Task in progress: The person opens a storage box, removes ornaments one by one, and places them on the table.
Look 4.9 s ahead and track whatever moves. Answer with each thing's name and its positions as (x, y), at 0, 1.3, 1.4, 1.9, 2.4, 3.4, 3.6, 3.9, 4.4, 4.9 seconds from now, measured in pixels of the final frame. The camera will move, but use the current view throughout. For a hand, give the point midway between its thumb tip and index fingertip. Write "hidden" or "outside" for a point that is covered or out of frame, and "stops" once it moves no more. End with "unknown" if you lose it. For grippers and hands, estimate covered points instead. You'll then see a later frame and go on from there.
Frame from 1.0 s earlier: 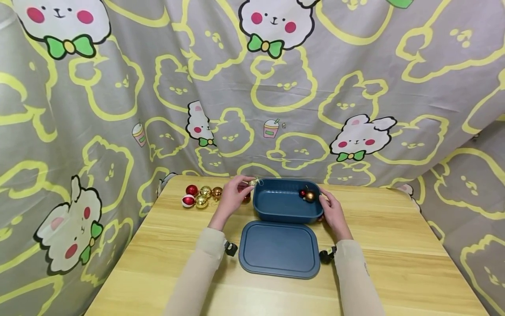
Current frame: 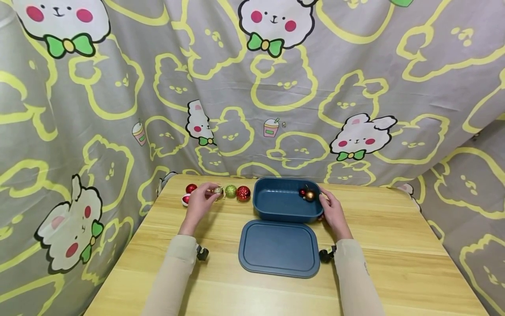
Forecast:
small glittery gold ornament: (217, 190) (210, 201) (210, 201) (212, 202) (212, 202) (217, 204) stops
left hand: (218, 191) (217, 200) (217, 201) (218, 203) (218, 201) (274, 186) (292, 189) (306, 195) (314, 202) (316, 204)

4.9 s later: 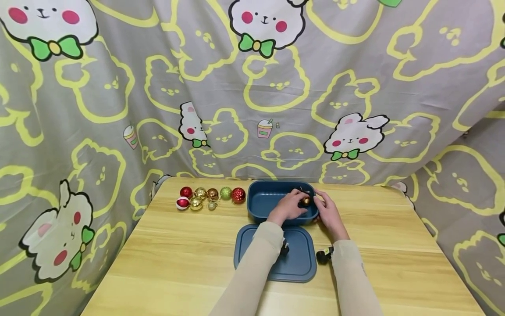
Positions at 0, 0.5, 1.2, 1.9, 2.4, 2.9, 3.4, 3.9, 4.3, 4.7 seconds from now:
matte copper-orange ball ornament: (305, 201) (302, 206) (304, 196) (301, 193) (294, 188) (280, 185) (266, 186) (248, 189) (235, 191) (225, 193)
left hand: (311, 204) (308, 208) (309, 198) (308, 194) (299, 188) (285, 185) (270, 186) (252, 189) (238, 192) (228, 194)

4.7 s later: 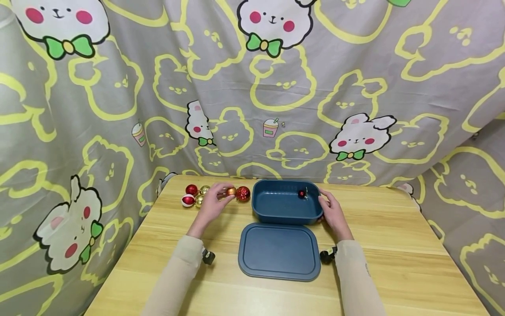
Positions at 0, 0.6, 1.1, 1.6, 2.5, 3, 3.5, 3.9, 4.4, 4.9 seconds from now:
matte copper-orange ball ornament: (230, 191) (228, 197) (228, 200) stops
left hand: (233, 192) (229, 198) (229, 201) (230, 201) (229, 202) (229, 203) (230, 202) (232, 198) (251, 194) (270, 199)

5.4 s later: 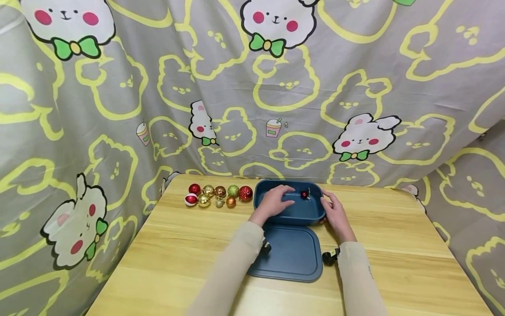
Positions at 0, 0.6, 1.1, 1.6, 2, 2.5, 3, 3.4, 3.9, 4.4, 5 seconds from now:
small dark red ball ornament: (304, 194) (304, 198) (302, 204) (302, 201) (304, 196) (299, 191) (285, 187) (266, 185) (246, 189) (239, 193) (241, 198)
left hand: (295, 197) (309, 200) (308, 206) (309, 202) (311, 198) (306, 193) (291, 189) (271, 186) (251, 190) (243, 196) (244, 200)

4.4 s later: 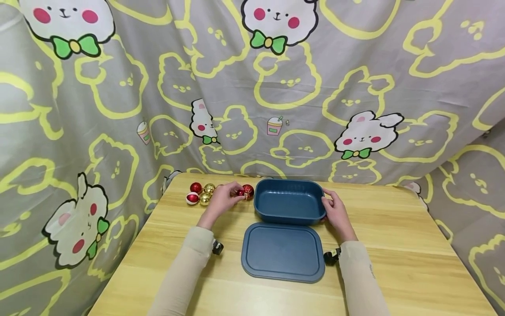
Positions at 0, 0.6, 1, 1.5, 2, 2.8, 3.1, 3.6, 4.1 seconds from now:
small dark red ball ornament: (241, 192) (242, 197) (242, 199) (243, 201) (244, 203) stops
left hand: (244, 194) (246, 198) (246, 200) (247, 203) (246, 205) (247, 207) (247, 207) (247, 199) (233, 194)
right hand: (323, 194) (324, 194) (324, 193) (324, 193) (323, 194) (324, 194) (324, 194) (325, 193) (350, 187)

